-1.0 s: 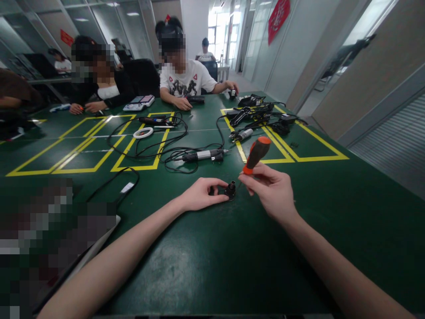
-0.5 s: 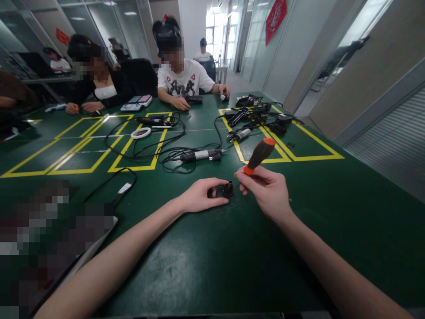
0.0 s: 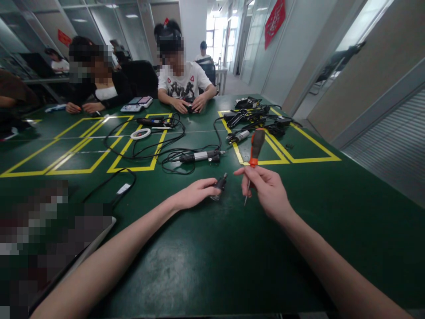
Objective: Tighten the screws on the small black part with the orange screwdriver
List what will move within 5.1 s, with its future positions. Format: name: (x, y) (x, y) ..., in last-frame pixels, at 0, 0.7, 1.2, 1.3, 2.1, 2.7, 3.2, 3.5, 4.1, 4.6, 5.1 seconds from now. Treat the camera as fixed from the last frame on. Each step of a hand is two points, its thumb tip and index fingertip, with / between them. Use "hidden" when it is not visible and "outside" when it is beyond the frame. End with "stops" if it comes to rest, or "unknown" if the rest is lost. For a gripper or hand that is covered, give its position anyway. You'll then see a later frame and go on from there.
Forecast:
orange and black screwdriver: (254, 155) (225, 188) (234, 179) (245, 169) (242, 172) (241, 172) (259, 168) (256, 171) (236, 169) (235, 169) (242, 167)
small black part: (219, 185) (207, 202) (214, 184) (212, 180) (214, 191) (217, 190) (216, 192) (216, 192) (215, 195) (219, 194) (224, 192)
left hand: (220, 191)/(216, 196) (218, 188)/(200, 204) (226, 191)/(211, 196) (224, 189)/(215, 187) (228, 200)/(219, 193) (219, 200)/(218, 189) (219, 204)/(218, 190) (217, 202)/(212, 192) (215, 206)/(214, 195) (218, 203)/(222, 196) (222, 197)/(225, 191)
right hand: (242, 166)/(235, 180) (222, 199)/(237, 209) (229, 184)/(245, 200) (238, 175)/(250, 193) (239, 181)/(239, 195) (240, 183)/(239, 197) (245, 181)/(241, 189) (240, 181)/(238, 192) (224, 180)/(225, 190) (225, 186)/(228, 182) (230, 182)/(225, 182)

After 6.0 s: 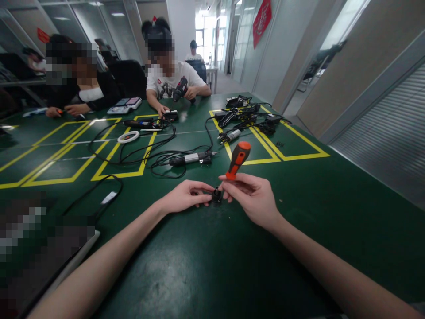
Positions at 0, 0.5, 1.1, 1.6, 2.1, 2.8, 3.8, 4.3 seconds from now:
orange and black screwdriver: (233, 169) (228, 172) (233, 172) (235, 174) (228, 172) (225, 177) (234, 174) (234, 169)
left hand: (215, 200)/(217, 193) (214, 202)/(217, 194) (217, 207)/(220, 194) stops

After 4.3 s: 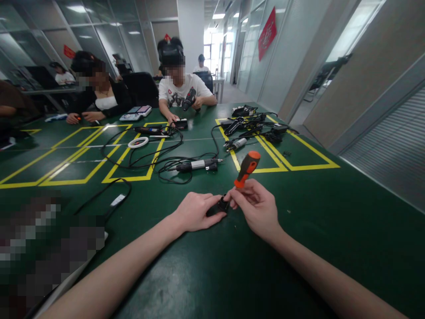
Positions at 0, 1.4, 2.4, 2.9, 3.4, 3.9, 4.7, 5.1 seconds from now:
orange and black screwdriver: (242, 177) (239, 184) stops

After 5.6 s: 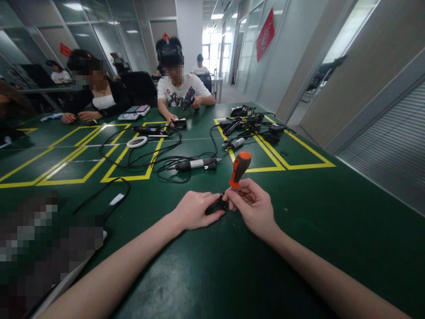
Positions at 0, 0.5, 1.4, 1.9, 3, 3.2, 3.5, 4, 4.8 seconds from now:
orange and black screwdriver: (236, 177) (231, 185) (233, 177) (238, 176) (237, 175) (236, 176) (232, 172) (236, 178) (238, 179)
right hand: (226, 192)/(229, 193) (220, 198)/(225, 193) (225, 192)/(224, 192) (227, 191)/(224, 190) (228, 190)/(229, 190) (228, 189)/(226, 192) (226, 191)/(226, 186) stops

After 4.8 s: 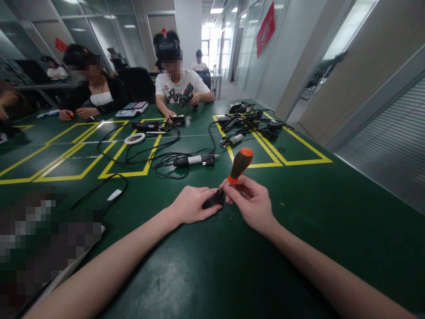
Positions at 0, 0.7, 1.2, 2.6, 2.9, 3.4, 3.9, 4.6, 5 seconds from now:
orange and black screwdriver: (235, 174) (234, 172) (231, 179) (235, 172) (232, 172) (226, 172) (219, 170) (223, 165) (221, 161)
small black part: (216, 198) (217, 199) (215, 200) (218, 196) (219, 196) (220, 195) (222, 194) (228, 194) (222, 191)
left hand: (219, 207)/(219, 198) (219, 207)/(219, 197) (219, 207)/(218, 200) (214, 200)/(222, 176) (221, 192)/(222, 152) (232, 182)/(235, 153) (231, 181)/(216, 136) (227, 178)/(233, 135) (226, 172)/(236, 131)
right hand: (222, 187)/(224, 189) (221, 187)/(229, 186) (219, 192)/(225, 189) (228, 181)/(224, 190) (226, 182)/(222, 192) (224, 186)/(215, 188) (219, 202)/(218, 197) (216, 197)/(216, 195) (217, 199)/(216, 193)

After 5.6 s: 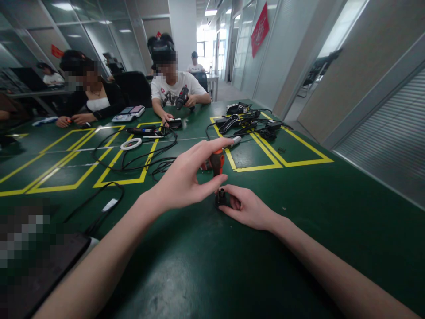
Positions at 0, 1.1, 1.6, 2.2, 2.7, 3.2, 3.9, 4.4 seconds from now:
left hand: (221, 178)/(235, 142) (218, 178)/(236, 137) (220, 178)/(236, 142) (217, 178)/(238, 135) (217, 178)/(238, 134) (220, 179)/(239, 135) (223, 182)/(241, 137) (220, 179)/(239, 133)

